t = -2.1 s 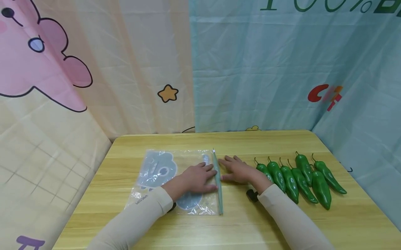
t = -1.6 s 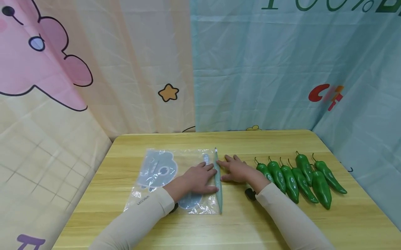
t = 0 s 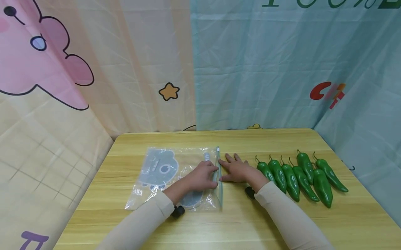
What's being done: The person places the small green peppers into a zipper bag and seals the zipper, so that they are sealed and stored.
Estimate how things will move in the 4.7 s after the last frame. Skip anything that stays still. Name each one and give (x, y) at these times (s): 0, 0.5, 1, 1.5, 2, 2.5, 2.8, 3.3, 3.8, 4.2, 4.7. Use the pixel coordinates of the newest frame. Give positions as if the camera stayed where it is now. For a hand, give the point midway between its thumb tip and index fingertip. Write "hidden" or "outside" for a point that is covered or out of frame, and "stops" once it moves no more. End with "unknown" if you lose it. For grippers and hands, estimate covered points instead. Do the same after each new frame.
clear zipper bag with cartoon print: (178, 178) (179, 174) (179, 173) (179, 173) (179, 170) (181, 174) (180, 174) (179, 176) stops
left hand: (217, 178) (212, 174) (209, 171) (210, 173) (202, 162) (199, 158) (204, 160) (207, 165) stops

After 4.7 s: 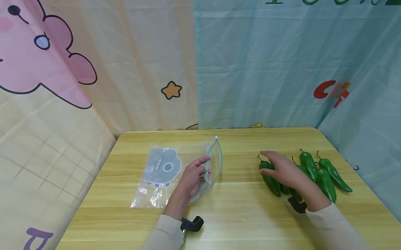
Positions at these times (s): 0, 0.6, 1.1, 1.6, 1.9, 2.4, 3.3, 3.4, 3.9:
green pepper: (269, 178) (269, 178) (270, 178) (268, 179) (268, 180) (266, 181) (264, 178) (264, 178) (259, 173)
right hand: (260, 162) (264, 166) (264, 169) (262, 171) (261, 173) (260, 174) (260, 170) (259, 169) (255, 164)

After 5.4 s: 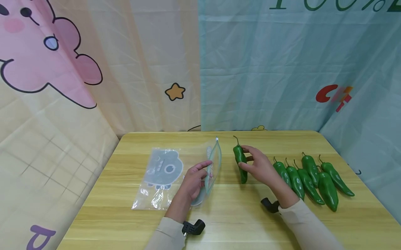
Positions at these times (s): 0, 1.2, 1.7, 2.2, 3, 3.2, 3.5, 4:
green pepper: (241, 162) (226, 157) (223, 157) (222, 161) (223, 166) (223, 167) stops
right hand: (239, 155) (224, 149) (221, 149) (220, 152) (221, 158) (221, 159) stops

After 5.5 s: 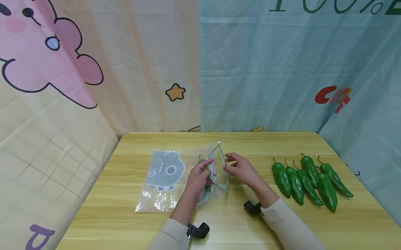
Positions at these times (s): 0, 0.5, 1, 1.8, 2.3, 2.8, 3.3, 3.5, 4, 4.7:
right hand: (223, 162) (225, 161) (231, 160) (260, 161) (275, 165) (279, 168) (277, 169) (276, 169) (275, 169) (269, 171)

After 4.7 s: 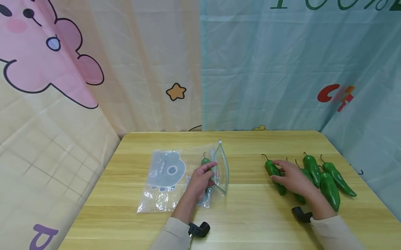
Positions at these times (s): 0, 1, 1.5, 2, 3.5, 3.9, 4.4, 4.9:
green pepper: (275, 176) (271, 176) (271, 175) (272, 174) (263, 166) (258, 164) (248, 162) (236, 162)
right hand: (271, 171) (267, 171) (269, 170) (271, 168) (265, 160) (261, 158) (251, 157) (238, 157)

